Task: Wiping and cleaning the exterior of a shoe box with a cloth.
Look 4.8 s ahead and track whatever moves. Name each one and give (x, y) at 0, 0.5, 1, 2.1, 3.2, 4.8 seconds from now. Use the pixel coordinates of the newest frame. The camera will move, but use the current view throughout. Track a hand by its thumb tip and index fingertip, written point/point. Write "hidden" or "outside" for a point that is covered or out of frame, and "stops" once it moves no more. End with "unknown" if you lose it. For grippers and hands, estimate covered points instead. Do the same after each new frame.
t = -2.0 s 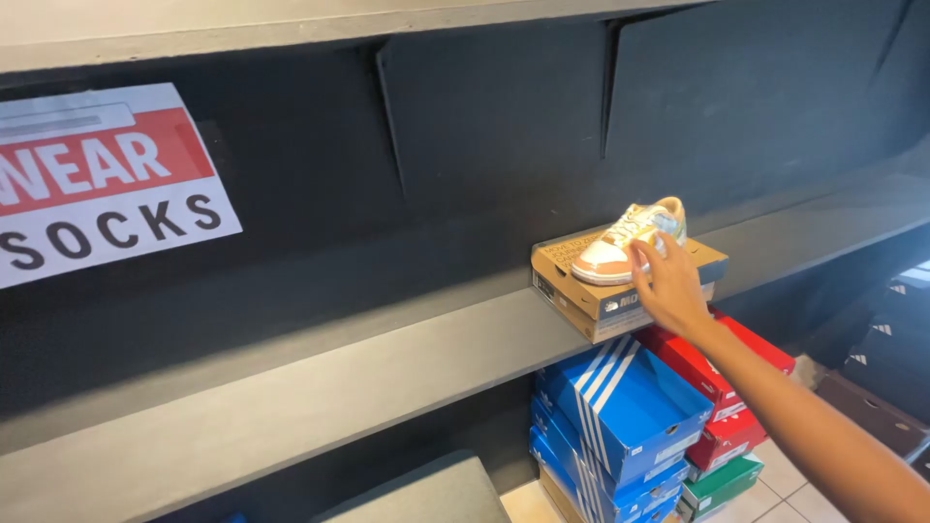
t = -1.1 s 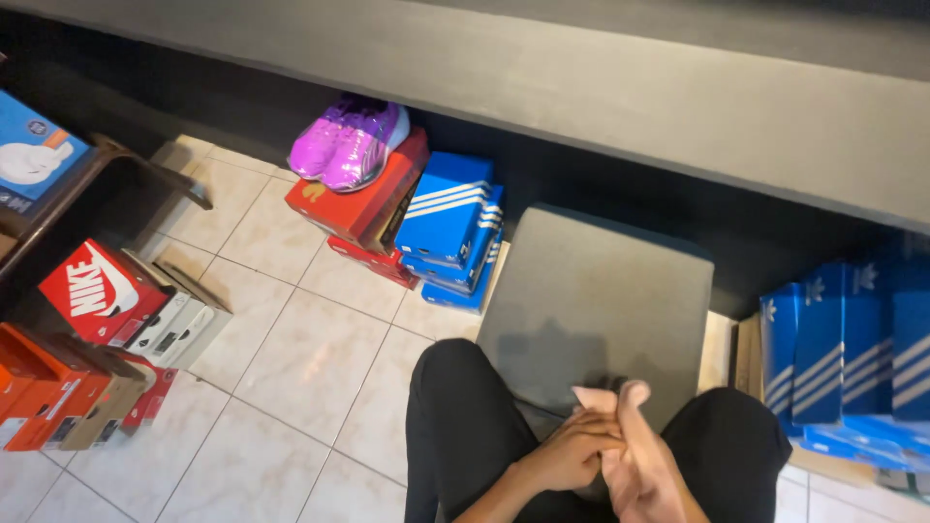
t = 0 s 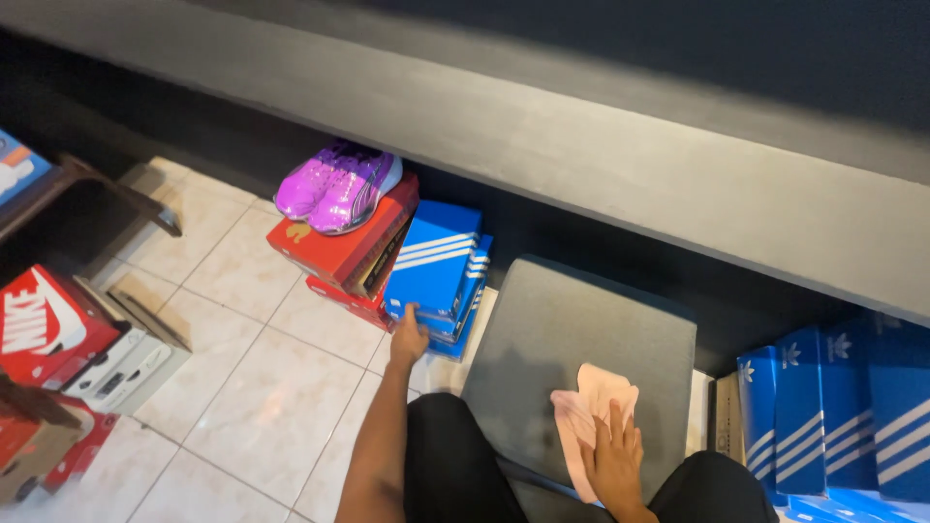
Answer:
pink cloth: (593, 414) (578, 423) (588, 432) (702, 445) (579, 389) outside
blue Adidas shoe box with white stripes: (433, 261) (429, 280) (426, 278) (585, 362) (621, 414) (436, 265)
left hand: (423, 326)/(418, 306) (416, 353)/(406, 316) (418, 330)/(403, 319) (496, 405)/(495, 383) (516, 405)/(531, 383) unknown
right hand: (582, 440)/(593, 419) (582, 447)/(586, 419) (592, 446)/(598, 435) (741, 462)/(704, 436) (584, 424)/(593, 380) outside

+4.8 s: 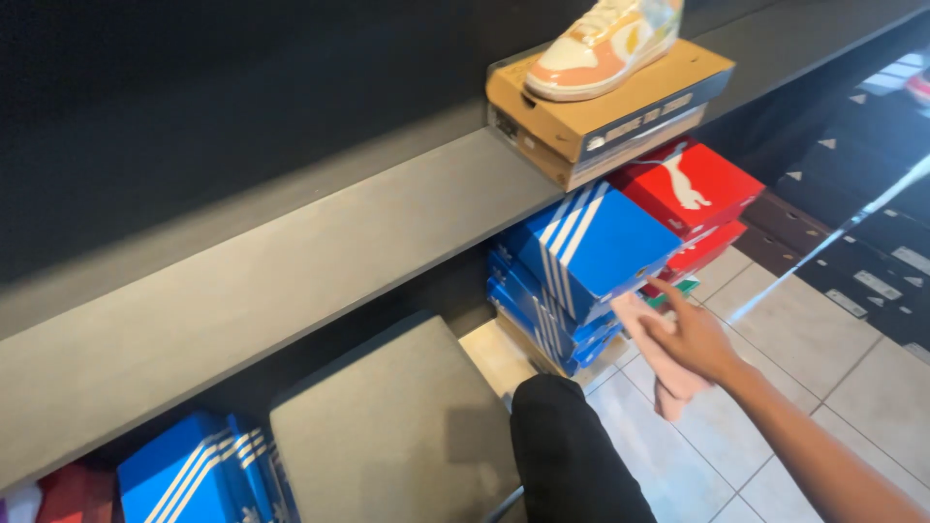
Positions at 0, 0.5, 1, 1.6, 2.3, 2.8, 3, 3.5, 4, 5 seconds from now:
pink cloth: (661, 356) (634, 331) (601, 377) (540, 421) (443, 383) (367, 471) (465, 384) (469, 374) outside outside
blue Adidas shoe box with white stripes: (596, 250) (584, 238) (560, 273) (415, 417) (414, 405) (430, 405) (421, 411) (408, 408) (395, 459) (402, 429)
right hand: (644, 322)/(647, 280) (610, 298)/(619, 274) (596, 338)/(606, 322) (495, 400)/(487, 394) (440, 394)/(435, 358) (379, 482)/(356, 442) (469, 399)/(457, 362) (461, 369)/(472, 358) outside outside

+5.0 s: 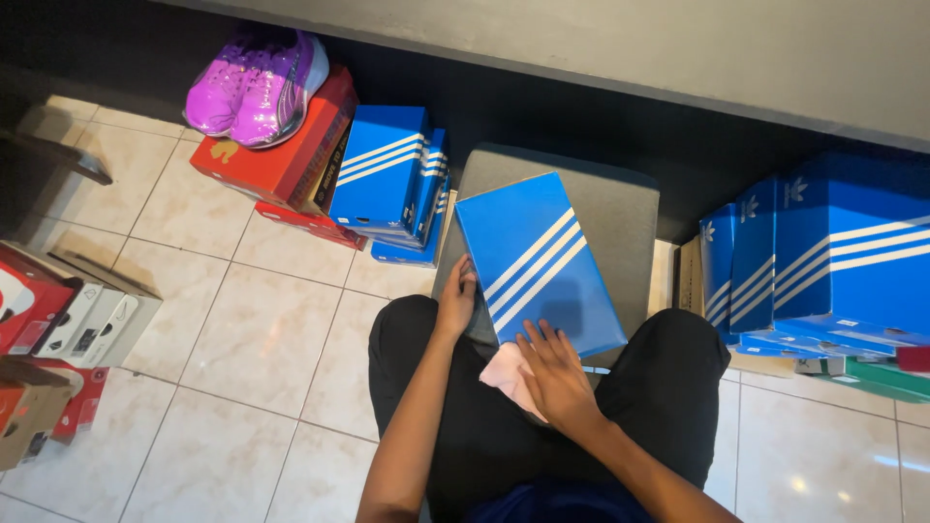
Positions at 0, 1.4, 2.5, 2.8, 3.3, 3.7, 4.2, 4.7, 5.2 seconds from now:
pink cloth: (513, 375) (517, 327) (507, 200) (574, 256) (534, 318) (506, 285) (527, 209) (592, 310) (595, 280)
blue Adidas shoe box with white stripes: (538, 269) (545, 259) (532, 262) (549, 260) stops
left hand: (473, 276)/(466, 255) (474, 278)/(470, 260) (529, 322)/(483, 292) (521, 314)/(488, 277) (491, 295)/(489, 273) (470, 289)/(479, 284) (492, 298)/(486, 278) (506, 305)/(480, 271) (502, 302)/(488, 261)
right hand: (524, 369)/(519, 337) (515, 346)/(512, 306) (502, 210)/(504, 184) (571, 273)/(572, 240) (520, 317)/(528, 295) (480, 299)/(479, 260) (506, 217)/(510, 179) (577, 290)/(604, 261) (580, 254)/(588, 267)

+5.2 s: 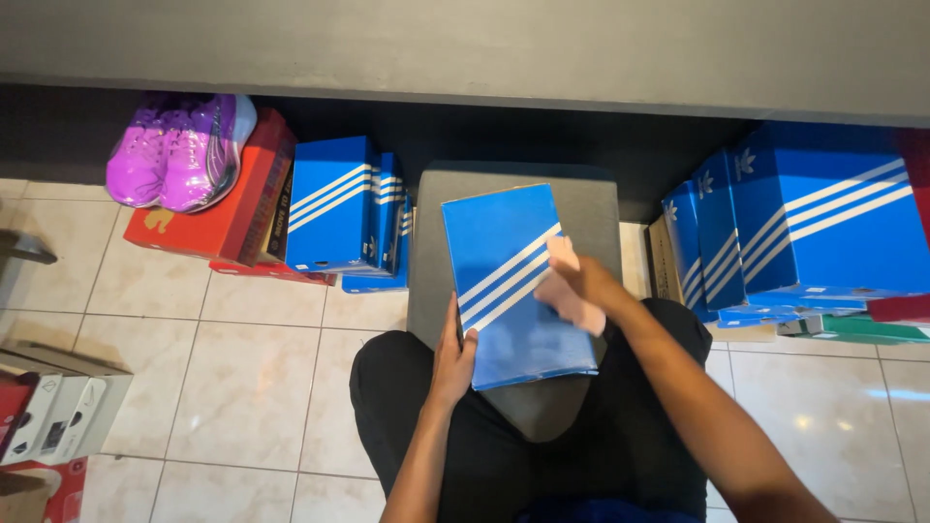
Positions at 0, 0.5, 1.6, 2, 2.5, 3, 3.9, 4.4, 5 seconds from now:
pink cloth: (567, 288) (568, 264) (559, 446) (583, 365) (598, 429) (571, 388) (563, 422) (575, 410) (542, 307)
left hand: (474, 329)/(454, 288) (473, 323)/(450, 285) (541, 453)/(531, 426) (552, 412)/(544, 376) (547, 408)/(548, 397) (500, 392)/(514, 397) (473, 391)/(464, 414) (469, 433)/(451, 435) (435, 332)/(409, 301)
right hand: (547, 265)/(559, 275) (524, 226)/(527, 228) (570, 418)/(562, 420) (623, 383)/(625, 387) (625, 391)/(617, 395) (648, 368)/(643, 364) (633, 436)/(626, 423) (705, 393)/(718, 381) (620, 196)/(624, 174)

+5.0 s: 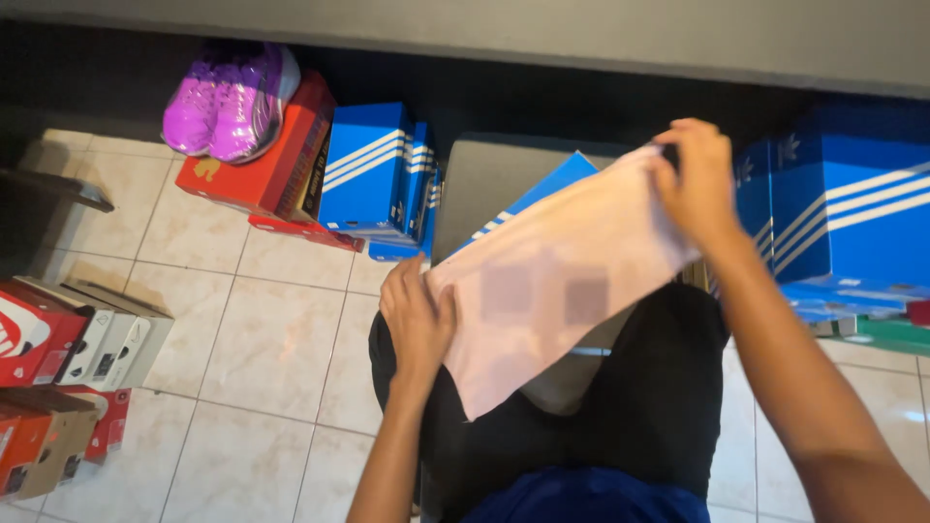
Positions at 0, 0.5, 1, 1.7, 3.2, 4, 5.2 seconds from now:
pink cloth: (559, 276) (544, 262) (496, 286) (544, 258) (559, 292) (561, 299) (542, 285)
blue Adidas shoe box with white stripes: (543, 200) (549, 225) (554, 247) (558, 275) (564, 299) (565, 295) (560, 291)
left hand: (453, 290)/(429, 260) (506, 303)/(501, 269) (451, 293)/(432, 273) (480, 284)/(454, 240) (468, 305)/(461, 275) stops
right hand: (650, 171)/(656, 149) (567, 205)/(589, 167) (459, 284)/(460, 239) (607, 217)/(643, 192) (619, 298)/(623, 253) (610, 339)/(617, 293) (578, 306)/(580, 265)

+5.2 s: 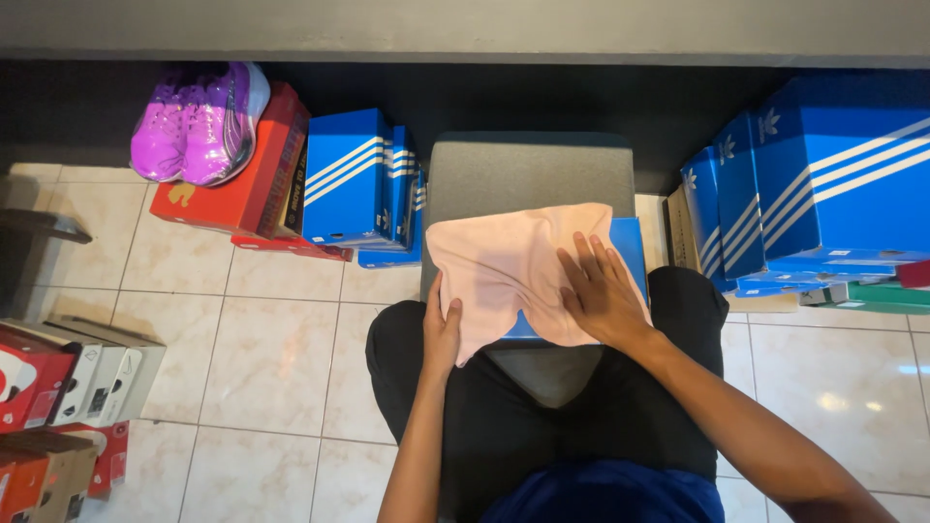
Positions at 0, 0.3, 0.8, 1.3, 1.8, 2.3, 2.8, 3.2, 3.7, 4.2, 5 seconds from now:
pink cloth: (523, 276) (518, 273) (508, 274) (487, 279) (487, 304) (529, 307) (544, 306) (544, 274) (545, 279) (526, 277) (544, 294)
left hand: (457, 302)/(441, 272) (456, 302)/(440, 273) (456, 301)/(439, 273) (455, 302)/(440, 275) (457, 302)/(441, 273) (454, 302)/(441, 270) (460, 302)/(444, 268) (519, 294)/(509, 252) (569, 305)/(560, 263) (537, 336)/(531, 288) (528, 295)/(523, 263)
right hand: (561, 293)/(560, 253) (555, 282)/(550, 245) (535, 277)/(527, 244) (491, 294)/(477, 262) (513, 340)/(496, 305) (570, 345)/(557, 308) (600, 342)/(600, 299) (593, 268)/(611, 226) (558, 225)/(578, 230) (555, 202)/(573, 227) (581, 325)/(596, 315)

